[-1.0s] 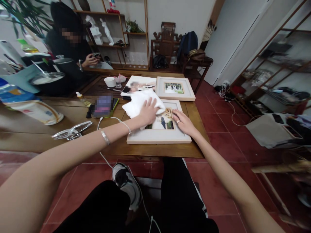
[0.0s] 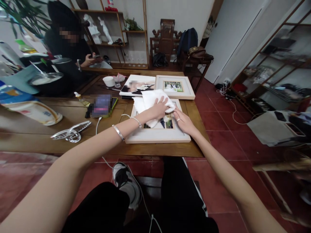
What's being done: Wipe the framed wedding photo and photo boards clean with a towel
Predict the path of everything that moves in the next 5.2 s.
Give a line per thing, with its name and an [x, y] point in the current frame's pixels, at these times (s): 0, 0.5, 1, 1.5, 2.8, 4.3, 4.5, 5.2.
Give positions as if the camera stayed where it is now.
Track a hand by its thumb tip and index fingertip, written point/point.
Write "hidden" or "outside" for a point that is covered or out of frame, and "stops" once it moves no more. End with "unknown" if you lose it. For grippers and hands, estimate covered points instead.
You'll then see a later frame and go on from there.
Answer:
white towel: [153, 106] [157, 125] [156, 106] [148, 122] [130, 113] [138, 128] [139, 129] [134, 119]
framed wedding photo with golden background: [158, 120] [158, 119] [159, 120] [158, 119] [157, 120] [158, 120] [159, 119] [193, 106]
left hand: [161, 112]/[168, 108] [169, 135]/[177, 133] [169, 116]/[172, 112] [154, 136]/[162, 137] [143, 120]/[145, 121] [143, 145]/[154, 139] [144, 144]/[154, 138] [132, 132]/[143, 128]
right hand: [173, 113]/[169, 108] [175, 110]/[171, 106] [176, 110]/[174, 103] [174, 112]/[172, 105] [170, 116]/[167, 111] [174, 121]/[173, 110] [180, 128]/[187, 116] [223, 126]/[226, 121]

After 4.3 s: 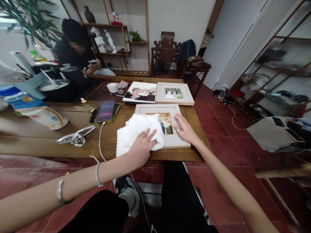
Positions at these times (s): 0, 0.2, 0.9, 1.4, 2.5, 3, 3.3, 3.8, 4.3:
white towel: [139, 133] [140, 133] [134, 123] [137, 125] stops
framed wedding photo with golden background: [159, 125] [160, 124] [192, 112] [178, 85] [174, 89] stops
left hand: [145, 149]/[155, 143] [145, 148]/[155, 143] [134, 136]/[145, 133] [141, 139]/[148, 137] [141, 139]/[148, 138] [141, 139]/[148, 138] [141, 139]/[148, 138] [141, 140]/[148, 138] [159, 102]/[161, 95]
right hand: [174, 126]/[174, 115] [181, 133]/[187, 121] [221, 130]/[224, 126] [197, 93]/[200, 90] [191, 93]/[190, 93] [191, 95]/[192, 95] [192, 97]/[192, 97] stops

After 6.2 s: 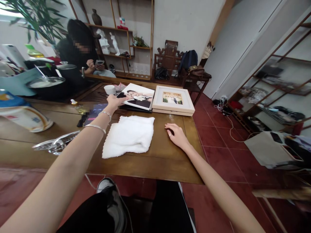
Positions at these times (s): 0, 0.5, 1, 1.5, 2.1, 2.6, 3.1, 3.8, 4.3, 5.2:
white towel: [130, 135] [130, 135] [130, 135] [130, 135] [125, 133] [129, 124] [123, 125] [130, 112] [133, 119] [133, 123]
white wedding portrait photo board: [137, 96] [106, 83] [132, 128] [165, 138] [173, 136] [173, 138] [157, 134] [154, 134] stops
left hand: [129, 98]/[122, 97] [92, 73]/[83, 70] [115, 89]/[114, 91] [139, 116]/[142, 122] [126, 145]/[134, 136] [124, 124]/[126, 117] [132, 134]/[137, 129] [129, 121]/[139, 118] [136, 128]/[145, 123] [134, 132]/[145, 130]
right hand: [169, 130]/[164, 129] [176, 142]/[169, 137] [195, 144]/[188, 136] [186, 134]/[186, 129] [192, 134]/[195, 127] [191, 134]/[198, 126] [175, 129]/[179, 123] [169, 132]/[170, 125] [168, 136]/[168, 128] [168, 136]/[167, 128]

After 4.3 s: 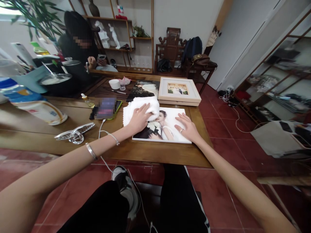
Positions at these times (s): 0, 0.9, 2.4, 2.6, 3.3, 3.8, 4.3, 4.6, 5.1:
white towel: [141, 111] [141, 115] [144, 124] [144, 134] [146, 133] [147, 109] [150, 131] [149, 111] [157, 133]
left hand: [144, 119]/[152, 115] [143, 123]/[153, 120] [149, 132]/[159, 130] [149, 145]/[160, 142] [150, 145]/[159, 142] [150, 119]/[159, 116] [150, 141]/[162, 141] [156, 120]/[161, 117] [162, 147]/[171, 143]

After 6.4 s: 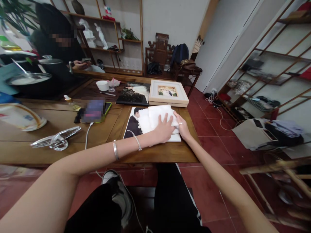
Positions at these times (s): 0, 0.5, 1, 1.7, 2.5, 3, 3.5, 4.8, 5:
white towel: [156, 120] [143, 125] [157, 111] [127, 131] [128, 129] [135, 113] [141, 140] [150, 122] [150, 138]
left hand: [168, 133]/[173, 129] [152, 133]/[158, 132] [164, 117]/[165, 117] [128, 143]/[141, 143] [131, 140]/[142, 139] [137, 121]/[147, 118] [144, 155]/[156, 153] [159, 133]/[164, 130] [160, 152]/[166, 147]
right hand: [177, 115]/[172, 111] [168, 122]/[165, 116] [168, 123]/[165, 116] [168, 123]/[166, 116] [168, 123]/[166, 116] [168, 123]/[166, 116] [168, 123]/[166, 116] [171, 122]/[166, 116] [170, 121]/[166, 116]

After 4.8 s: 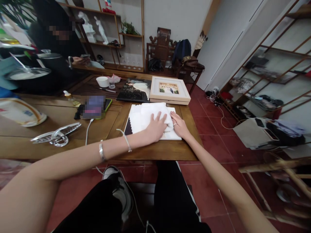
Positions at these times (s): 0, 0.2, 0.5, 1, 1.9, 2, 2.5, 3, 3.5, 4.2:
white towel: [151, 119] [150, 136] [152, 121] [149, 130] [125, 130] [128, 121] [129, 111] [131, 128] [135, 112] [141, 108]
left hand: [159, 130]/[165, 127] [161, 149]/[166, 145] [164, 132]/[169, 127] [159, 145]/[164, 140] [132, 141]/[143, 137] [134, 129]/[144, 125] [131, 122]/[141, 120] [132, 142]/[146, 140] [136, 122]/[148, 122] [144, 115]/[152, 116]
right hand: [172, 119]/[167, 113] [171, 119]/[167, 114] [175, 114]/[169, 112] [170, 117]/[169, 112] [167, 123]/[167, 112] stops

